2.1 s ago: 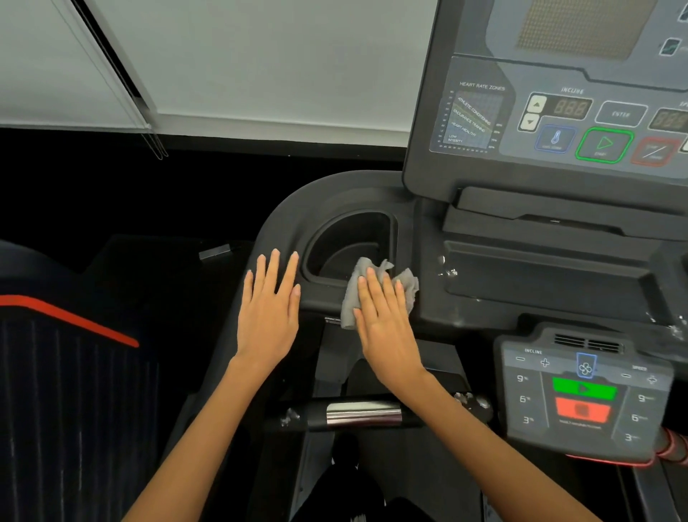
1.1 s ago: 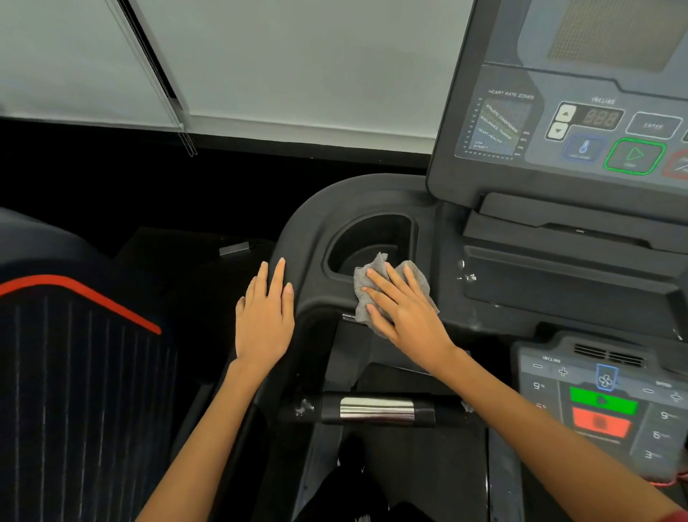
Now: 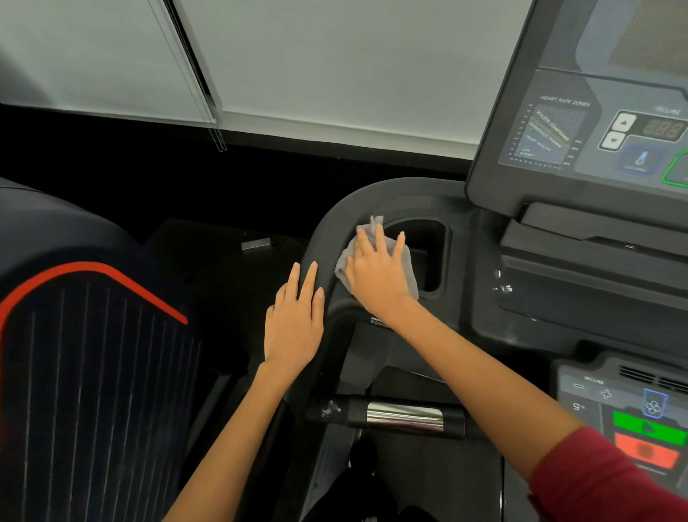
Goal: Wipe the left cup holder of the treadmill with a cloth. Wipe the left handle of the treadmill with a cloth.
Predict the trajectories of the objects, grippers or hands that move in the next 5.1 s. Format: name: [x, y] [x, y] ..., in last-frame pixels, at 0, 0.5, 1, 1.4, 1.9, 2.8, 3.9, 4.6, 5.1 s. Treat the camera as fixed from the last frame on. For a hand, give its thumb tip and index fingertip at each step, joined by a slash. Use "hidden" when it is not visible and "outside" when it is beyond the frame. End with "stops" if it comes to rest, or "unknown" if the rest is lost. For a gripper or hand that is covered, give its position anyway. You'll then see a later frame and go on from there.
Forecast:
gray cleaning cloth: [375, 260] [365, 248] [310, 309] [304, 362] [327, 395] [350, 400] [496, 418] [444, 402] [509, 429]
left hand: [321, 292]/[310, 262] [294, 298]/[283, 276] [235, 317]/[258, 305] [264, 365]/[258, 328] [278, 397]/[263, 352] [291, 411]/[294, 358] [381, 399]/[377, 396] stops
right hand: [349, 265]/[355, 247] [344, 243]/[355, 218] [270, 337]/[264, 302] [265, 401]/[265, 363] [320, 429]/[316, 395] [328, 417]/[337, 398] [481, 440]/[477, 399] [426, 415]/[418, 400] [536, 468]/[494, 413]

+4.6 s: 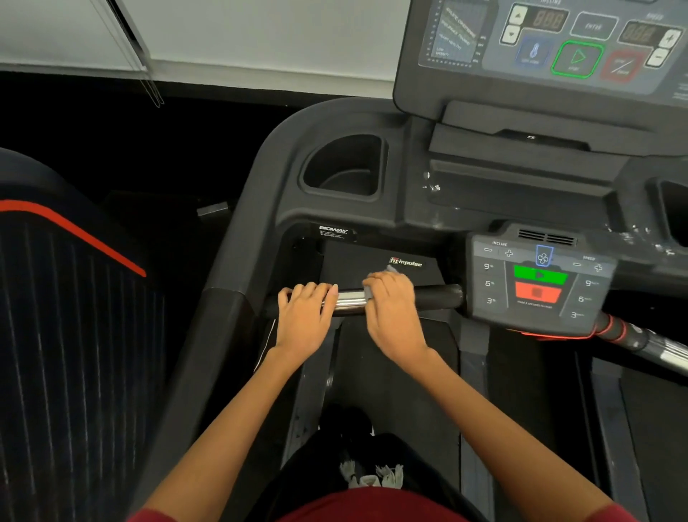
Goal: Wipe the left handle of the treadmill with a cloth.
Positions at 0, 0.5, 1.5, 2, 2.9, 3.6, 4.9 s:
gray cleaning cloth: [385, 283] [438, 296] [444, 301] [437, 295] [434, 297] [398, 296] [391, 260]
left hand: [331, 289]/[329, 293] [334, 289]/[330, 290] [355, 285]/[354, 293] [356, 285]/[354, 291] [356, 287]/[353, 288] [349, 285]/[343, 297] [388, 260]/[401, 258]
right hand: [370, 294]/[364, 287] [459, 322]/[425, 284] [475, 329]/[450, 299] [455, 330]/[443, 286] [436, 320]/[434, 281] [391, 317]/[386, 288] [382, 259]/[384, 234]

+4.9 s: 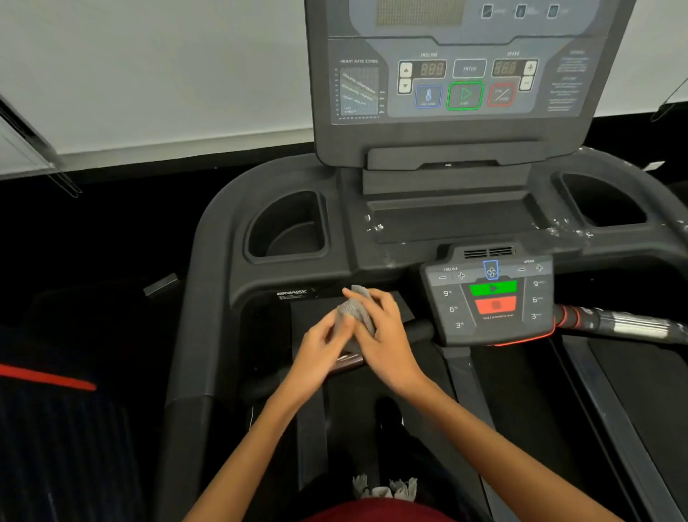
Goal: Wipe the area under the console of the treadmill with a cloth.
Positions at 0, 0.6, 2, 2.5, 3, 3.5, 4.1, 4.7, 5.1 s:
gray cleaning cloth: [357, 314] [394, 242] [418, 192] [395, 238] [381, 250] [370, 232] [376, 241] [359, 211] [372, 222]
left hand: [354, 318]/[365, 309] [380, 233]/[385, 225] [397, 179]/[427, 165] [356, 203]/[362, 183] [411, 250]/[391, 238] [383, 218]/[378, 205] [393, 249]/[388, 235] [382, 204]/[355, 192] [392, 231]/[380, 218]
right hand: [348, 315]/[343, 289] [412, 235]/[419, 237] [441, 195]/[437, 185] [393, 216]/[402, 220] [424, 211]/[422, 211] [423, 219]/[421, 214] [428, 223]/[421, 214] [435, 222]/[425, 213] [436, 222]/[426, 213]

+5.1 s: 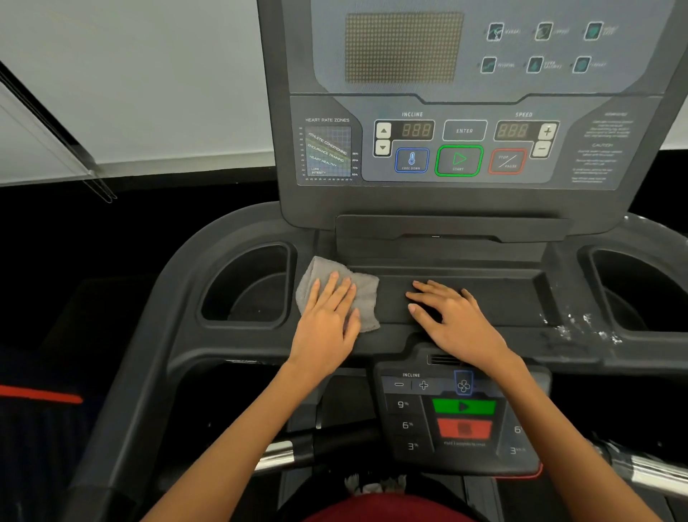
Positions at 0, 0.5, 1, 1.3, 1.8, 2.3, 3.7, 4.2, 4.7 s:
gray cleaning cloth: [338, 295] [346, 296] [348, 320] [341, 308] [359, 322] [405, 299] [490, 287] [529, 308] [507, 316]
left hand: [356, 310]/[352, 287] [372, 308]/[352, 287] [369, 327]/[353, 308] [356, 308]/[347, 281] [377, 332]/[381, 311] [431, 304]/[436, 273] [448, 325]/[454, 301] [482, 336]/[463, 311] [508, 328]/[476, 313]
right hand: [411, 305]/[406, 288] [413, 304]/[408, 290] [415, 304]/[410, 293] [416, 304]/[410, 293] [418, 302]/[413, 289] [422, 298]/[416, 270] [486, 300]/[473, 277] [515, 320]/[511, 309] [509, 331]/[495, 348]

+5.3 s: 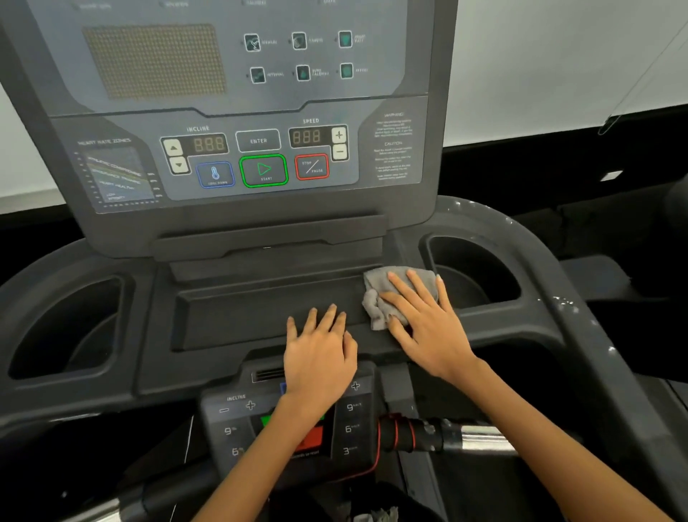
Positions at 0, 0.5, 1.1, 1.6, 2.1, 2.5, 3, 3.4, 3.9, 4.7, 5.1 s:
gray cleaning cloth: [399, 295] [398, 303] [382, 316] [377, 278] [359, 286] [398, 300] [402, 333] [442, 325] [424, 281] [412, 259] [418, 285]
left hand: [346, 329]/[341, 312] [345, 332]/[340, 325] [340, 336]/[331, 322] [342, 335]/[335, 324] [340, 335]/[330, 329] [336, 333]/[332, 321] [351, 337]/[349, 335] [394, 337]/[384, 318] [401, 310]/[383, 276] [393, 310]/[390, 284] [378, 314]/[386, 284]
right hand: [390, 317]/[384, 292] [380, 317]/[378, 303] [381, 327]/[380, 313] [352, 284]/[381, 270] [351, 304]/[333, 273] [387, 314]/[382, 305] [382, 361]/[368, 326] [424, 338]/[421, 303] [411, 285]/[411, 260] [409, 266]/[411, 240] [403, 291]/[408, 263]

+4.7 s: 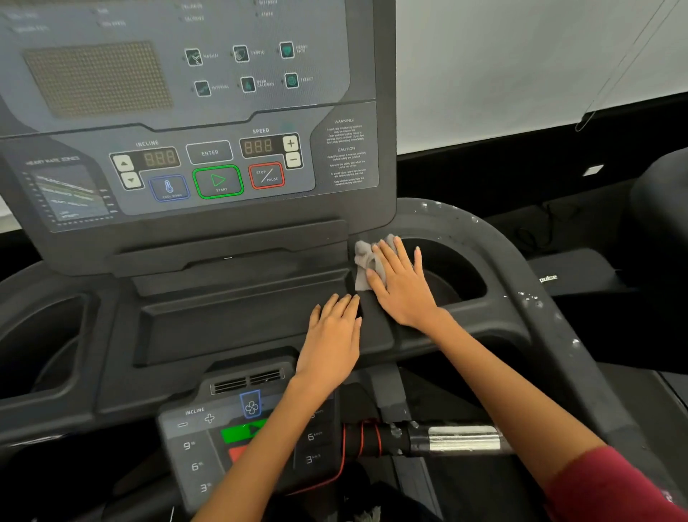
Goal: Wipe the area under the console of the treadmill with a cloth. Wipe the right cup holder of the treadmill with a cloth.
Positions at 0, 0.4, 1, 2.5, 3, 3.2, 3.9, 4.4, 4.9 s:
gray cleaning cloth: [377, 263] [384, 288] [447, 321] [410, 245] [492, 203] [460, 224] [401, 211] [469, 235] [393, 209]
left hand: [357, 314]/[355, 288] [343, 319]/[351, 288] [350, 315]/[352, 288] [380, 306]/[374, 289] [408, 247]/[400, 222] [404, 256]/[396, 242] [402, 286]/[399, 260] [406, 290]/[407, 272] [398, 269]/[400, 262]
right hand: [372, 269]/[378, 243] [367, 295]/[374, 266] [438, 338]/[427, 303] [409, 246]/[412, 225] [497, 194]/[490, 194] [451, 233]/[465, 219] [400, 220]/[380, 206] [468, 247]/[451, 226] [377, 218]/[366, 204]

